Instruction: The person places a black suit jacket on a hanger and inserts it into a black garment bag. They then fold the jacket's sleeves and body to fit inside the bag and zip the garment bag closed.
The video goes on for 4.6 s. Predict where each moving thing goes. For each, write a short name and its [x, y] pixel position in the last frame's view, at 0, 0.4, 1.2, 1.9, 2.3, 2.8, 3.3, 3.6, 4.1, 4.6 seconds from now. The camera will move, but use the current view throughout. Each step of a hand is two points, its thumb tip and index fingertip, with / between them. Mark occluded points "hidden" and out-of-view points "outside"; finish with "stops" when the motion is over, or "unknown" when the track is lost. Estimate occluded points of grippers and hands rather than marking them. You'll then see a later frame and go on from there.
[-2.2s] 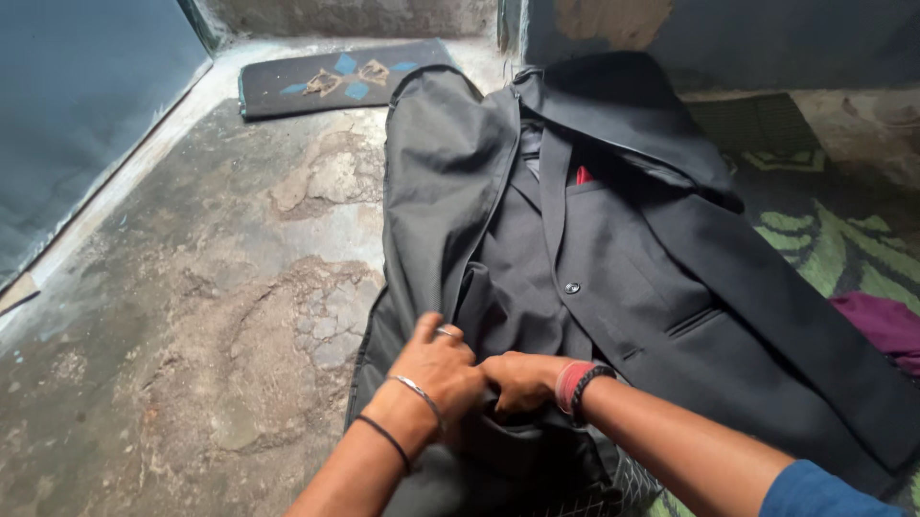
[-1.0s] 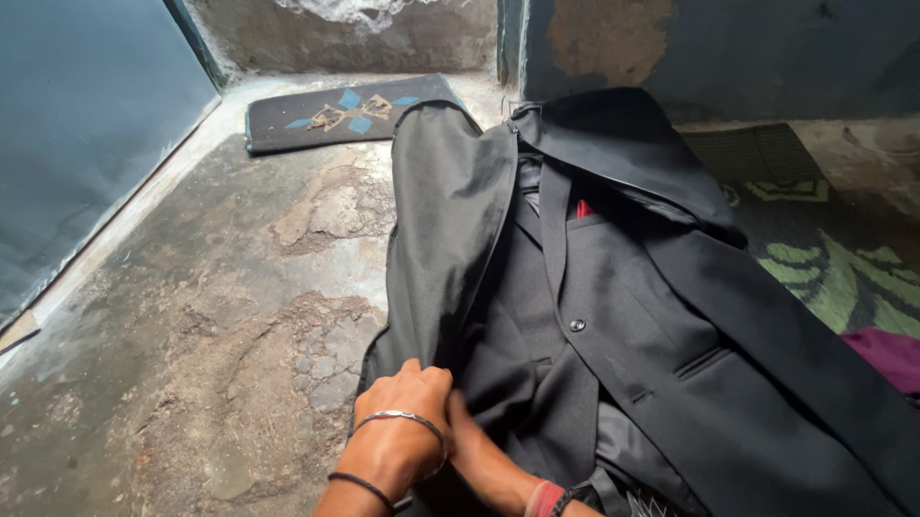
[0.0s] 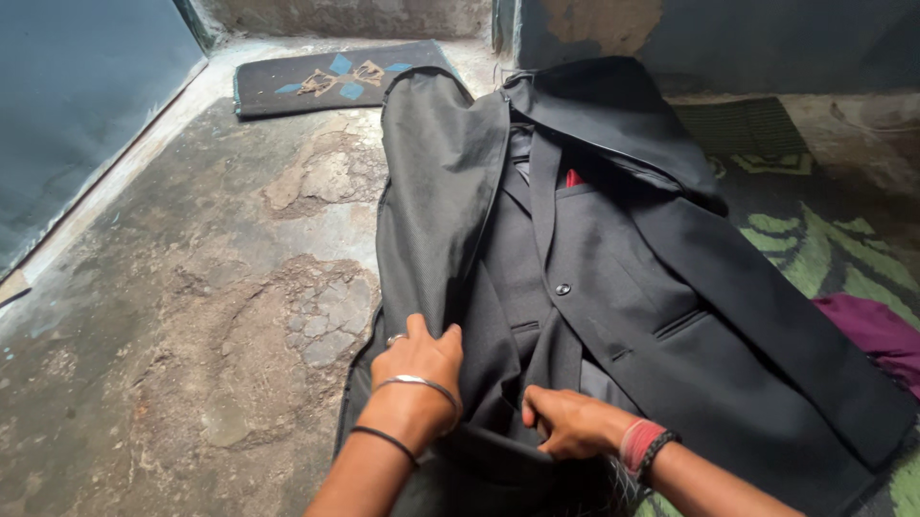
black suit jacket: [618, 313] [628, 316] [626, 292] [649, 285] [646, 290] [633, 297] [618, 300] [623, 296] [628, 305] [630, 311]
black garment bag: [428, 244] [432, 252] [439, 258] [454, 247] [442, 249] [444, 261] [429, 261] [431, 258] [428, 274] [432, 274]
left hand: [442, 389]/[451, 332] [582, 436]/[562, 410] [626, 439]/[605, 435] [773, 502]/[774, 447] outside [672, 472]/[649, 421] [637, 425]/[596, 420] [639, 441]/[626, 440] [562, 383]/[556, 384] [526, 396]/[514, 393]
right hand: [540, 450]/[534, 422] [634, 381]/[623, 374] [722, 341]/[705, 324] [740, 300]/[721, 283] [724, 368]/[701, 342] [729, 340]/[725, 328] [697, 381]/[674, 343] [608, 403]/[579, 385] [607, 428]/[583, 398] [632, 454]/[629, 452]

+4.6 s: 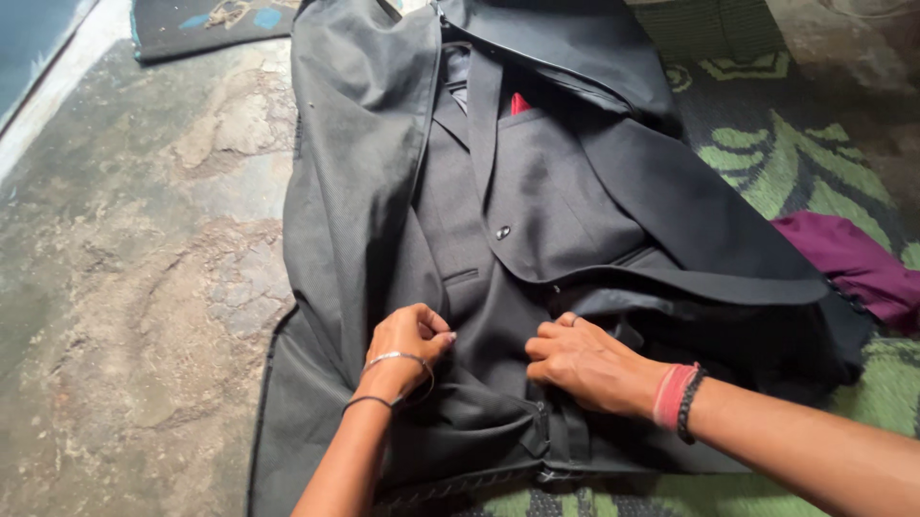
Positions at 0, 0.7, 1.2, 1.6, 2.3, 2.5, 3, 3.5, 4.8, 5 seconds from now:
black suit jacket: [553, 237] [551, 233] [545, 232] [551, 230] [553, 230] [553, 230] [559, 235] [576, 227] stops
black garment bag: [348, 215] [355, 221] [352, 214] [357, 210] [351, 207] [363, 178] stops
left hand: [451, 336]/[439, 333] [429, 394]/[417, 389] [449, 418]/[415, 403] [469, 445]/[430, 418] [501, 426]/[458, 398] [538, 339]/[529, 325] [561, 306]/[554, 306] [596, 247]/[563, 225] [619, 367]/[620, 310] [715, 320]/[688, 280]
right hand: [554, 384]/[551, 382] [432, 381]/[469, 364] [417, 409]/[411, 412] [436, 434]/[431, 441] [551, 408]/[533, 409] [576, 315]/[565, 298] [725, 315]/[752, 213] [707, 282]/[685, 265] [798, 296]/[812, 280] [745, 371]/[770, 357]

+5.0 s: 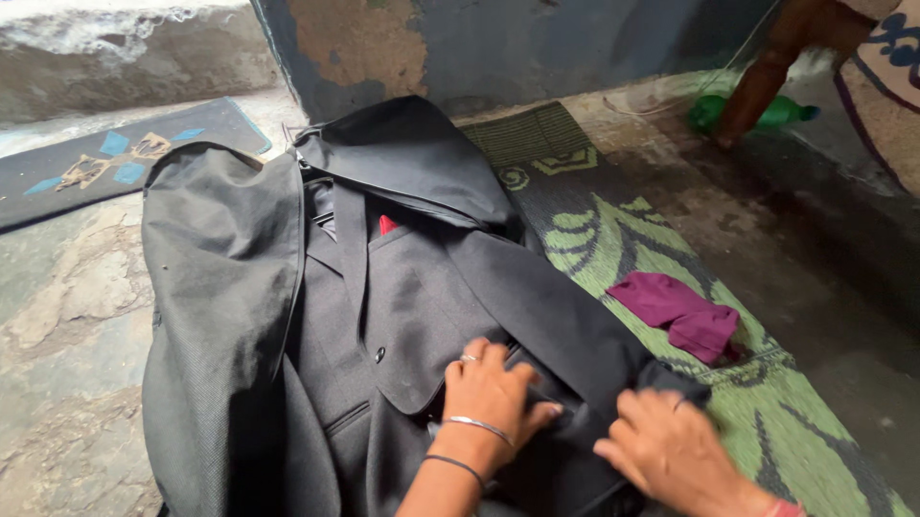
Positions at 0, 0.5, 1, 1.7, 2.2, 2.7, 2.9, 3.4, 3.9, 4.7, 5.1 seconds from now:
black suit jacket: [431, 349] [444, 354] [442, 352] [428, 372] [383, 382] [382, 386] [382, 385] [378, 370] [369, 367] [415, 362] [421, 355]
black garment bag: [218, 337] [218, 337] [218, 337] [218, 337] [218, 337] [218, 337] [218, 337] [218, 340] [228, 327] [229, 339] [238, 323]
left hand: [559, 413]/[534, 378] [561, 451]/[532, 431] [561, 442]/[533, 432] [359, 288]/[414, 332] [338, 416]/[321, 403] [338, 455]/[327, 452] [320, 417]/[325, 436] [318, 425]/[295, 420] [307, 412]/[290, 402] [580, 365]/[553, 346] [577, 323]/[560, 332]
right hand: [607, 449]/[623, 430] [669, 411]/[698, 433] [668, 416]/[688, 436] [375, 473]/[350, 432] [431, 370]/[446, 327] [432, 482]/[443, 415] outside/[319, 467] [439, 350]/[437, 352] [500, 399]/[513, 401] [610, 377]/[595, 326] [628, 380]/[607, 333]

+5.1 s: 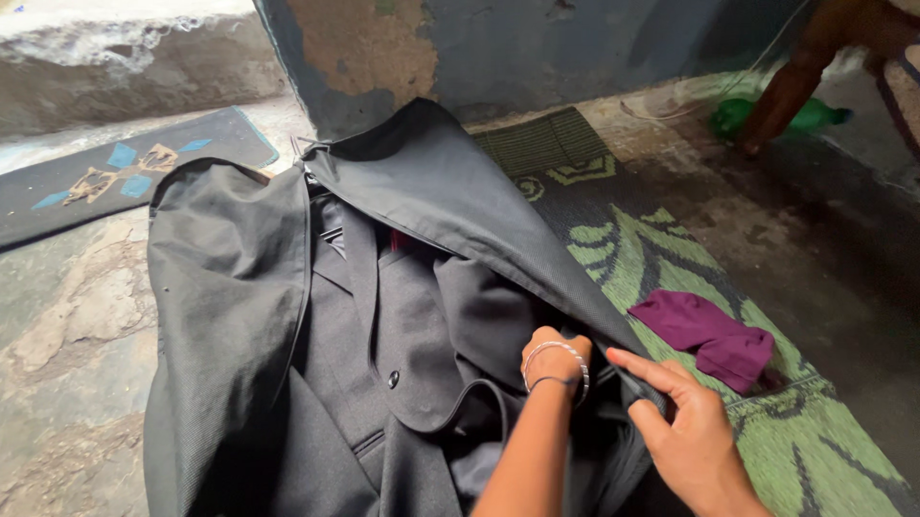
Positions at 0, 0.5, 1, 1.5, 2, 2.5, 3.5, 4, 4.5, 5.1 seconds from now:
black suit jacket: [420, 371] [419, 369] [423, 374] [412, 375] [415, 385] [410, 388] [415, 388] [405, 383] [376, 364] [351, 340]
black garment bag: [227, 342] [222, 338] [242, 348] [233, 348] [242, 346] [235, 338] [225, 375] [242, 362] [205, 325] [235, 324]
left hand: [582, 337]/[565, 346] [644, 415]/[641, 406] [604, 397]/[610, 399] [634, 415]/[629, 398] [639, 437]/[630, 416] [647, 447]/[636, 422] outside [495, 399]/[508, 353] [518, 357]/[512, 313] [434, 345]/[416, 314]
right hand: [636, 404]/[614, 353] [630, 401]/[601, 353] [590, 400]/[561, 359] [570, 407]/[537, 383] [560, 426]/[526, 405] [542, 417]/[507, 398] [564, 412]/[538, 399] [530, 367]/[524, 339] [519, 317]/[497, 297] [457, 309]/[456, 279]

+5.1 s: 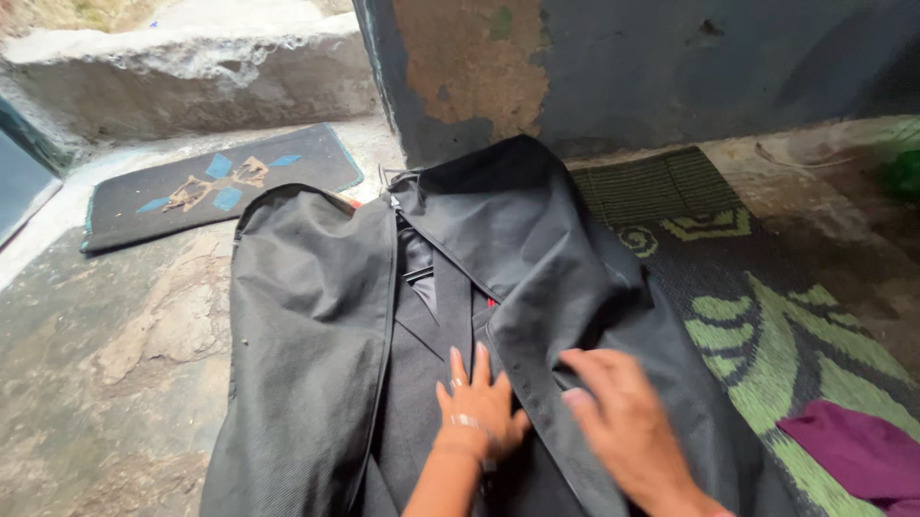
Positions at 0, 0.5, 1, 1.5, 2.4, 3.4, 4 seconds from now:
black suit jacket: [431, 402] [469, 503] [469, 503] outside outside [432, 271] [428, 257]
black garment bag: [309, 366] [269, 416] [292, 467] [298, 465] [284, 460] [376, 270] [360, 270]
left hand: [528, 423]/[506, 377] [393, 490]/[367, 408] outside/[253, 484] outside/[261, 492] [432, 460]/[379, 452] [408, 237]/[369, 202] [325, 222]/[311, 190]
right hand: [572, 397]/[572, 357] [647, 478]/[728, 402] [642, 443]/[758, 379] [701, 425]/[706, 359] [553, 386]/[532, 349] [421, 306]/[424, 291] [420, 283]/[417, 268]

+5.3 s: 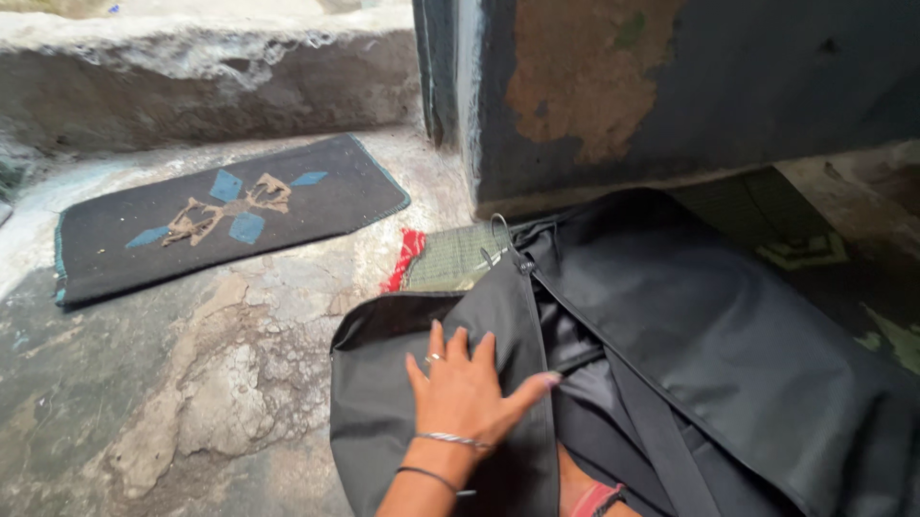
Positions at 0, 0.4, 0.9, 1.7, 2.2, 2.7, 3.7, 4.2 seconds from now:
black suit jacket: [632, 438] [630, 425] [611, 410] [606, 426] [627, 433] [605, 403] [571, 392] [569, 367]
black garment bag: [496, 388] [480, 381] [455, 382] [452, 419] [457, 395] [451, 363] [721, 332] [794, 284]
left hand: [539, 387]/[481, 335] [516, 354]/[506, 331] [351, 409]/[321, 406] [356, 445]/[349, 451] [438, 424]/[403, 444] [447, 422]/[436, 419] [641, 345]/[613, 347] [646, 298]/[671, 283]
right hand: [493, 462]/[483, 413] [476, 376]/[441, 376] [495, 339]/[439, 330] [470, 364]/[427, 359] [445, 401]/[416, 395] [428, 389]/[407, 378] [688, 370]/[693, 322] [768, 291]/[769, 283]

